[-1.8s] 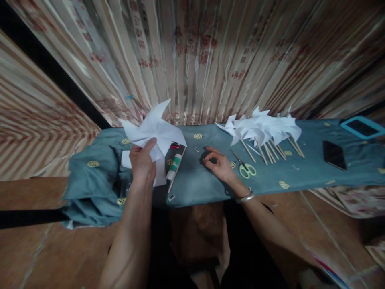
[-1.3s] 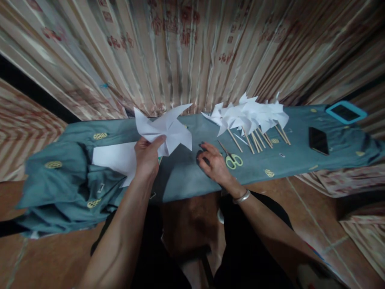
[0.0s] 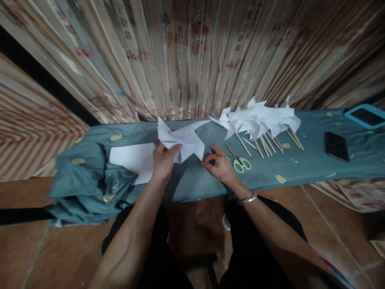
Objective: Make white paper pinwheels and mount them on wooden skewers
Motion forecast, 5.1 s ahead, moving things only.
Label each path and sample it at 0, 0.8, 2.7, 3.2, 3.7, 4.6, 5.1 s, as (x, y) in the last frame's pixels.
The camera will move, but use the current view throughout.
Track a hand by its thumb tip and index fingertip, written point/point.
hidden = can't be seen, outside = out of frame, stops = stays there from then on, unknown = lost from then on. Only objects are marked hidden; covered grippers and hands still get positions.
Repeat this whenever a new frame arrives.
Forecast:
white paper pinwheel: (182, 141) (201, 149) (209, 150) (209, 150) (208, 152) (210, 157) (209, 157)
left hand: (183, 145)/(177, 143) (202, 152)/(199, 150) (212, 156)/(209, 154) (213, 158)/(209, 155) (214, 158)/(207, 154) (214, 162)/(208, 159) (212, 161)/(206, 159)
right hand: (202, 163)/(203, 163) (215, 159)/(214, 160) unknown

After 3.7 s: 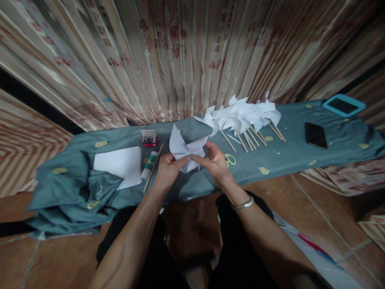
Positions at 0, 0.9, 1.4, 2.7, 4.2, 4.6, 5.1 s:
white paper pinwheel: (188, 152) (191, 156) (190, 156) (189, 157) stops
left hand: (193, 157)/(189, 153) (194, 160)/(189, 158) (192, 160)/(189, 158) (190, 160)/(188, 158) (188, 160)/(186, 157) (189, 161)/(186, 158) (190, 163)/(189, 162)

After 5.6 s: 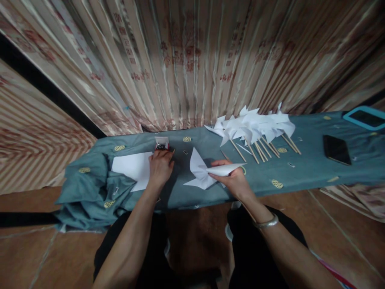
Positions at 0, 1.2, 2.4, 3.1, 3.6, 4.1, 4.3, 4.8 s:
white paper pinwheel: (206, 170) (219, 178) (219, 177) (219, 178) (220, 175) (216, 174) (213, 169) (220, 164)
wooden skewer: (170, 157) (208, 166) (215, 168) (215, 169) hidden hidden hidden (201, 180)
left hand: (173, 161)/(176, 154) (206, 172)/(207, 169) (210, 174)/(209, 175) (205, 175)/(208, 174) (207, 179)/(208, 184) (204, 181)/(208, 184) (207, 179)/(209, 179) (198, 190)/(198, 195)
right hand: (208, 174)/(212, 166) (226, 180)/(226, 169) (229, 176)/(230, 163) (225, 177)/(229, 164) (240, 164)/(225, 163) (226, 169)/(220, 165) (215, 173)/(215, 163) (222, 166)/(220, 158)

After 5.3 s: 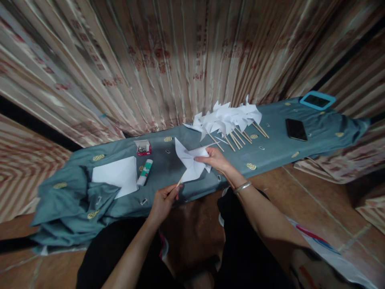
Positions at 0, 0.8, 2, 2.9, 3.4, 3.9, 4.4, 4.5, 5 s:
white paper pinwheel: (193, 160) (179, 147) (177, 142) (178, 142) (178, 143) (180, 144) (180, 144) (179, 144) (175, 142)
wooden skewer: (180, 180) (172, 171) (173, 166) (172, 170) (172, 171) (172, 172) (174, 170) (173, 169) (172, 166)
left hand: (181, 187)/(183, 190) (175, 176)/(177, 176) (174, 173)/(178, 172) (175, 173)/(178, 177) (175, 173)/(178, 175) (174, 173)/(178, 172) stops
right hand: (194, 160)/(193, 155) (194, 156)/(197, 154) (180, 164)/(182, 168) (175, 164)/(175, 167) (172, 168)/(175, 172) (212, 137)/(213, 141) (199, 147)/(201, 148) (198, 148)/(200, 149) (188, 154)/(191, 159)

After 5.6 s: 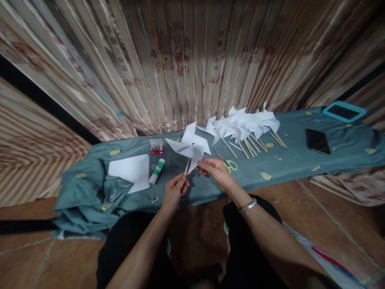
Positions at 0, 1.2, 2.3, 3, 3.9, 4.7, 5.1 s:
right hand: (196, 162)/(197, 169) (214, 152)/(214, 154) (201, 162)/(200, 165) (200, 163)/(200, 168) (211, 154)/(213, 157) (199, 163)/(201, 168) (195, 165)/(195, 170)

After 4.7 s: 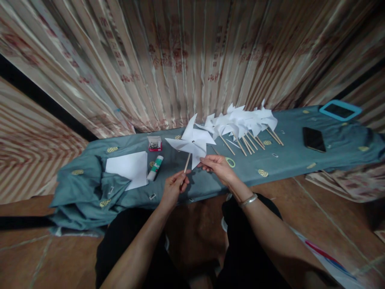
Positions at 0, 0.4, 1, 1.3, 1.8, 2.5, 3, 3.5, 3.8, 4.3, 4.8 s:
left hand: (188, 172)/(191, 172) (189, 172)/(192, 172) (186, 172)/(189, 171) (187, 172)/(190, 172) (185, 171)/(189, 171) (185, 170)/(189, 170) (186, 170)/(190, 172) (187, 170)/(188, 179) (183, 169)/(186, 170) (186, 172)/(189, 173) (186, 172)/(189, 172)
right hand: (197, 159)/(199, 165) (192, 162)/(193, 167) (206, 157)/(208, 161) (216, 143)/(216, 143) (206, 149)/(208, 154) (194, 157)/(195, 165) (190, 159)/(190, 167) (184, 160)/(186, 168) (188, 162)/(192, 169) (216, 143)/(215, 149) (209, 150)/(210, 156)

